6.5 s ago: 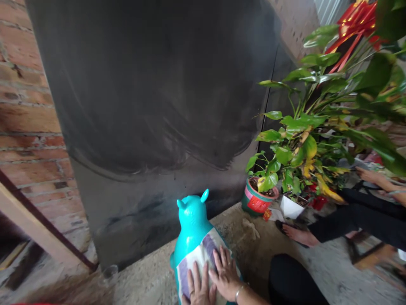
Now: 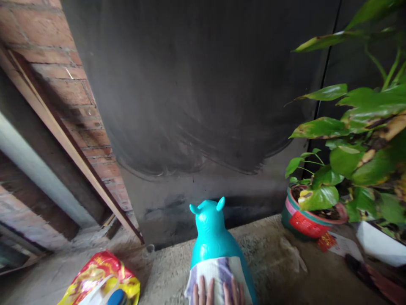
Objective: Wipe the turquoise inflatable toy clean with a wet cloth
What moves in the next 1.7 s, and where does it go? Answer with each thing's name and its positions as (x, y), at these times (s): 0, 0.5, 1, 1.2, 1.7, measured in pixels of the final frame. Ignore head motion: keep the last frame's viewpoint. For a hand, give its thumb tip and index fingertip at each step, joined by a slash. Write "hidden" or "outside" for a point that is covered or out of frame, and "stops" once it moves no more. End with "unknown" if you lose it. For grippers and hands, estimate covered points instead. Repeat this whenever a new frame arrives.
white and purple striped cloth: (216, 278) (214, 260) (218, 270) (214, 257) (220, 271)
left hand: (222, 259)/(217, 249) (222, 303)/(212, 261) unknown

